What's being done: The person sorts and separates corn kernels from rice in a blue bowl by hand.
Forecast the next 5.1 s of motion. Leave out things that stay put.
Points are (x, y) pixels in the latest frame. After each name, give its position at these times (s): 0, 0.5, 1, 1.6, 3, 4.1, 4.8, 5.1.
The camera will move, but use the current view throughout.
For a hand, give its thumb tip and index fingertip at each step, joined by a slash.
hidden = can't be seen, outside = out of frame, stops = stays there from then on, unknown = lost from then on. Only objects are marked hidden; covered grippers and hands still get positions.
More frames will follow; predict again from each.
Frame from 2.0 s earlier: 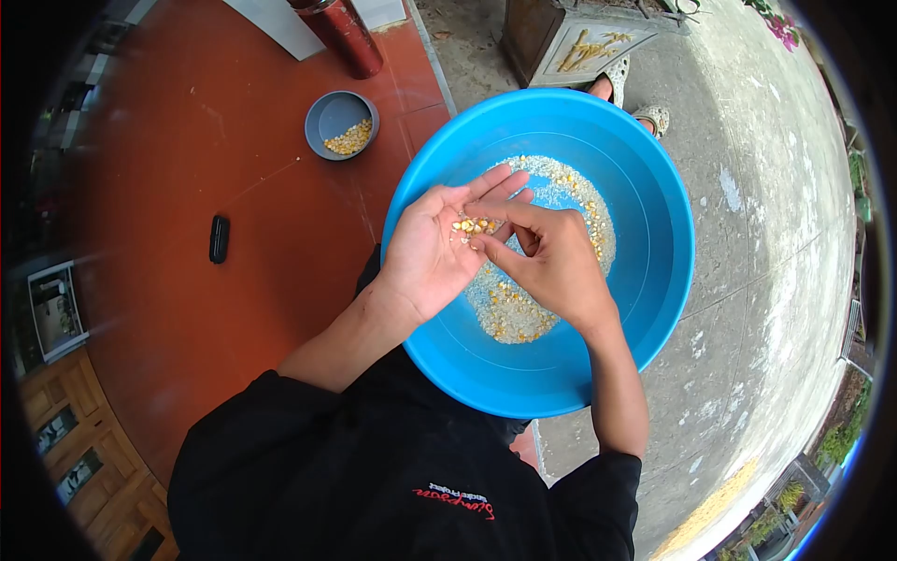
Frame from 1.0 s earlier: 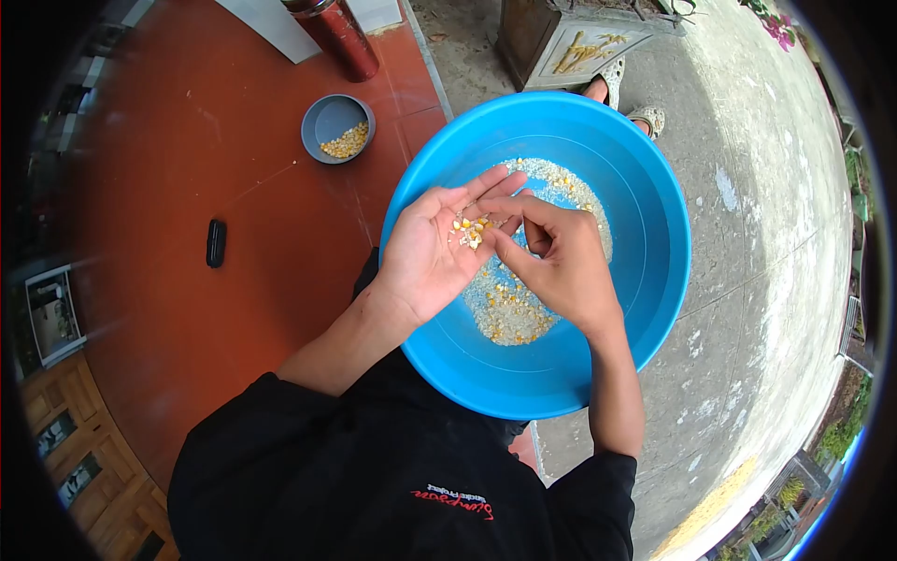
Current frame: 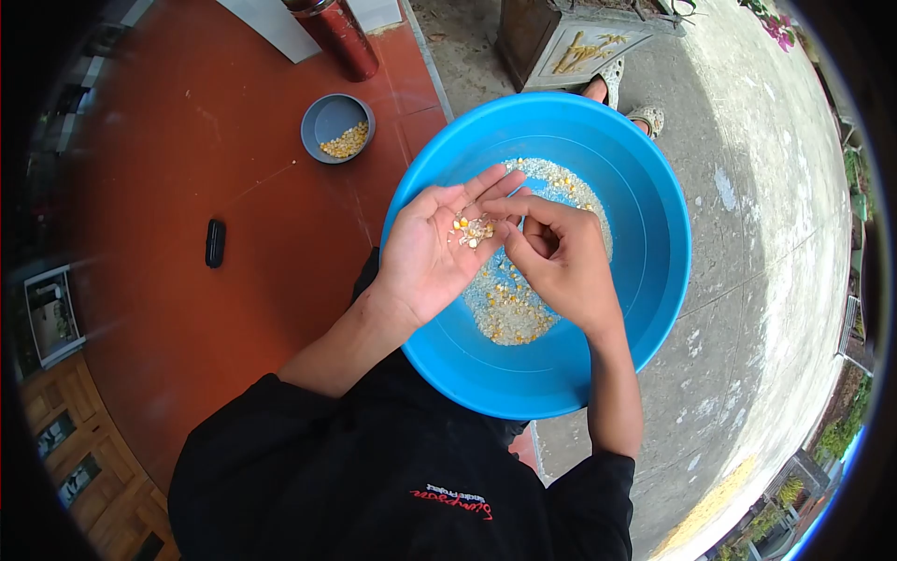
right hand: (510, 235)/(504, 230) (501, 235)/(507, 223) (495, 235)/(492, 213) (505, 213)/(512, 214) (501, 236)/(493, 239) (494, 248)/(488, 233) (522, 231)/(523, 239) (506, 222)/(504, 209)

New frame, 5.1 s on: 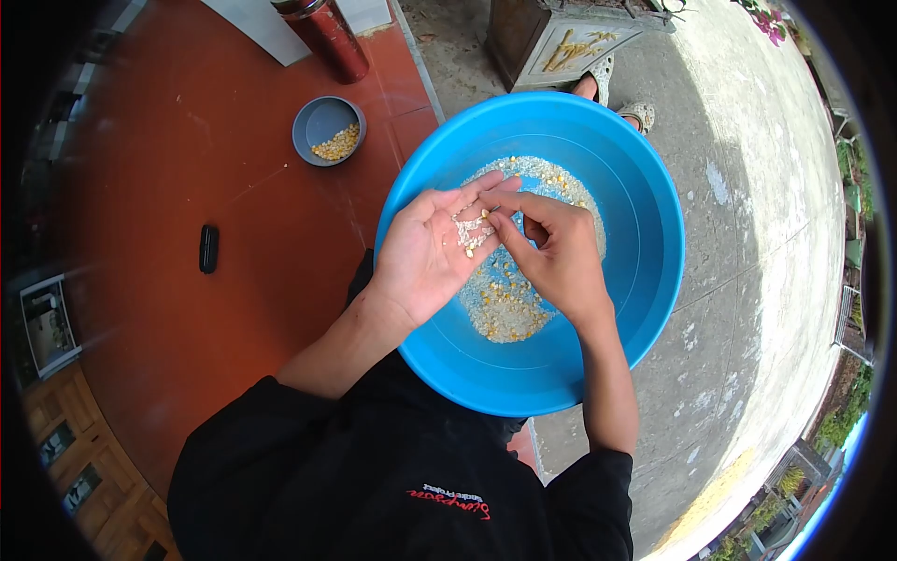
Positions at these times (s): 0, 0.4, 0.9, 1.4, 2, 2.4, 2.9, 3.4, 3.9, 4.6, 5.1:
small handful of corn kernels with some rice: (472, 231) (470, 236) (466, 238) (465, 234) (450, 234) (498, 233) (476, 271) (485, 246) (343, 180) hidden hidden
left hand: (457, 189)/(499, 176) (456, 188)/(499, 179) (453, 190)/(498, 178) (452, 190)/(498, 177) (452, 189)/(501, 177) (466, 189)/(507, 173) (496, 208)/(556, 235) (485, 194)/(536, 198) (312, 133)/(375, 84) (286, 130)/(316, 129) (297, 122)/(343, 72)
right hand: (499, 222)/(497, 209) (514, 220)/(519, 227) (485, 264)/(474, 239) (490, 244)/(492, 238) (474, 246)/(461, 224) (493, 239)/(495, 233) (479, 276)/(476, 269) (498, 292)/(470, 204) (634, 243)/(681, 143) (576, 210)/(589, 158) (556, 236)/(555, 218)

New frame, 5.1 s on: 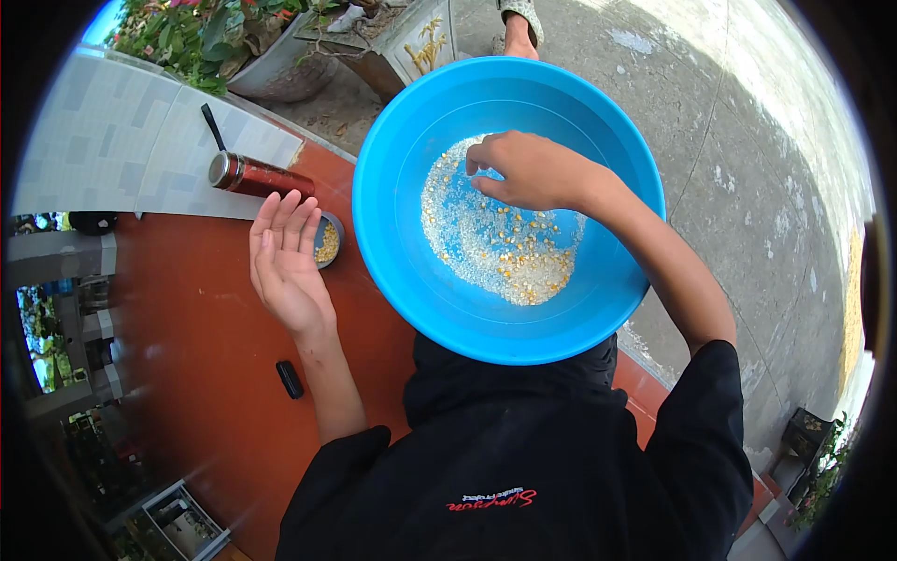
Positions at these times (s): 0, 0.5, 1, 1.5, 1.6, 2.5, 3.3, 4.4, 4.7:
handful of mixed rice and corn: hidden hidden (527, 292) (498, 257) (491, 250) (435, 199) (436, 202) (436, 194) (435, 192)
left hand: (265, 234)/(273, 194) (505, 239)/(502, 220) (524, 253)/(529, 275) (491, 210)/(520, 208) (477, 206)/(506, 198) (409, 177)/(439, 161) (412, 179)/(440, 163) (409, 173)/(444, 155) (410, 171)/(442, 151)
right hand: (483, 181)/(478, 172) (562, 254)/(558, 250) (544, 270)/(537, 285) (541, 230)/(511, 229) (538, 207)/(504, 210) (457, 175)/(443, 161) (460, 178)/(440, 164) (460, 138)/(456, 140) (468, 110)/(457, 118)

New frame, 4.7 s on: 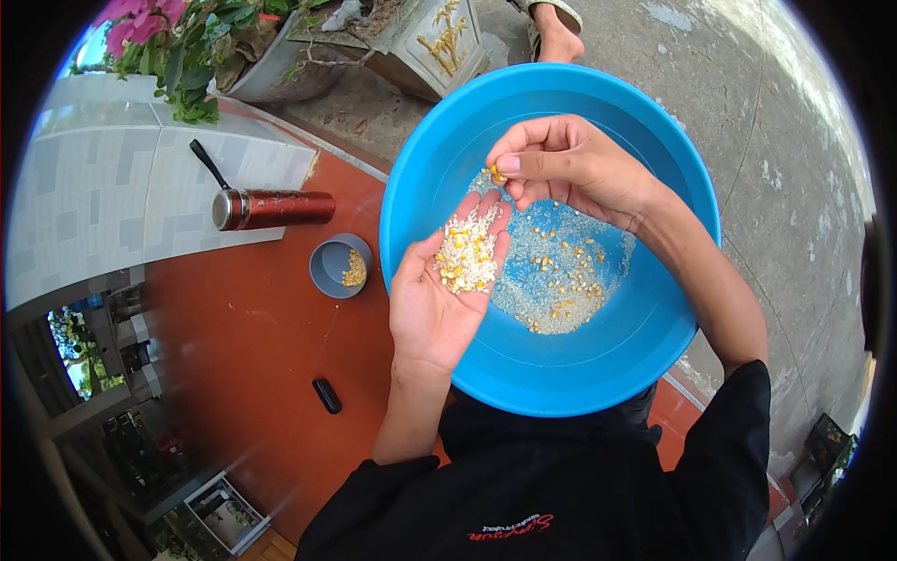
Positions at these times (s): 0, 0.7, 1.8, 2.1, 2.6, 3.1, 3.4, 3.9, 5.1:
right hand: (504, 161)/(489, 166) (505, 171)/(504, 189) (486, 215)/(495, 197) (489, 211)/(499, 194) (485, 292)/(471, 261) (471, 292)/(461, 276) (475, 273)/(463, 250) (480, 278)/(464, 265) (476, 208)/(480, 222)

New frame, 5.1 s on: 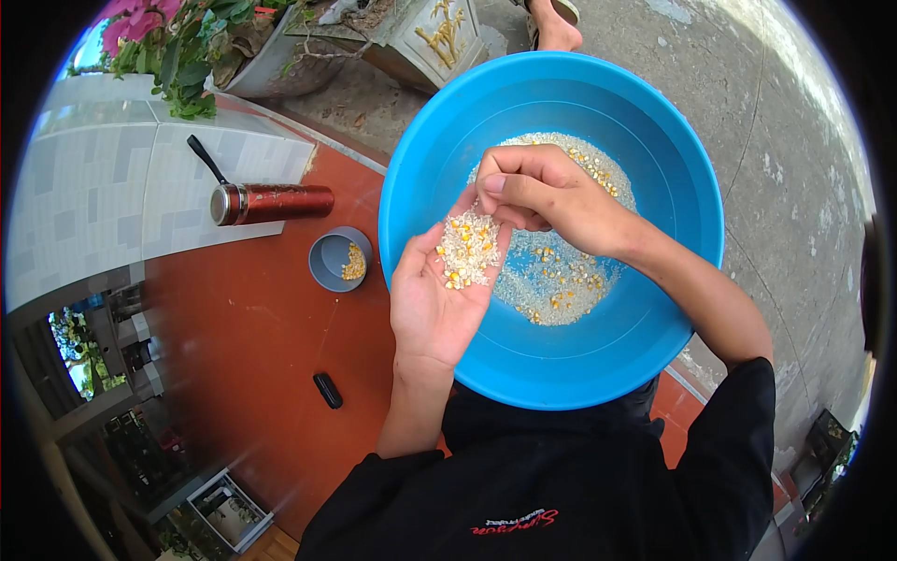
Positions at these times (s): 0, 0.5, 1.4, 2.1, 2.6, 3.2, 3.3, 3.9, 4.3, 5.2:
few yellow corn kernels: hidden hidden (490, 220) (503, 204) (512, 190) (523, 173) hidden hidden hidden hidden
right hand: (479, 198)/(482, 214) (487, 247)/(470, 230) (483, 246)/(476, 233) (467, 221)/(499, 227) (497, 238)/(483, 226) (499, 155)/(519, 187) (487, 156)/(510, 192) (497, 145)/(517, 191) (496, 192)/(498, 213) (499, 198)/(500, 206)

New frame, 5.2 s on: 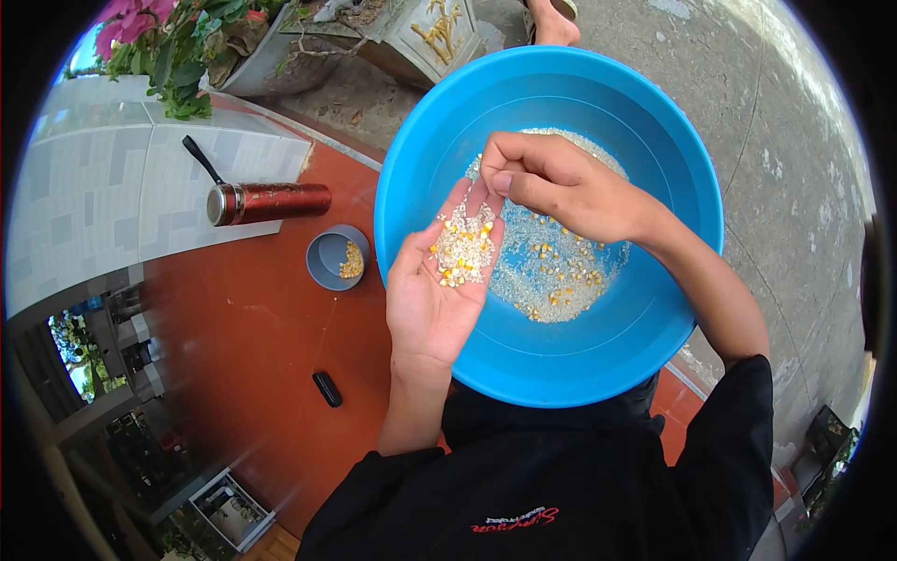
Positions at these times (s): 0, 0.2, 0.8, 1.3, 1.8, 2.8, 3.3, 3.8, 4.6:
right hand: (497, 196)/(498, 205) (496, 204)/(493, 208) (520, 177)/(517, 193) (498, 236)/(491, 228) (498, 248)/(493, 237) (492, 235)/(499, 229) (489, 274)/(475, 261) (496, 268)/(486, 263) (494, 278)/(478, 264)

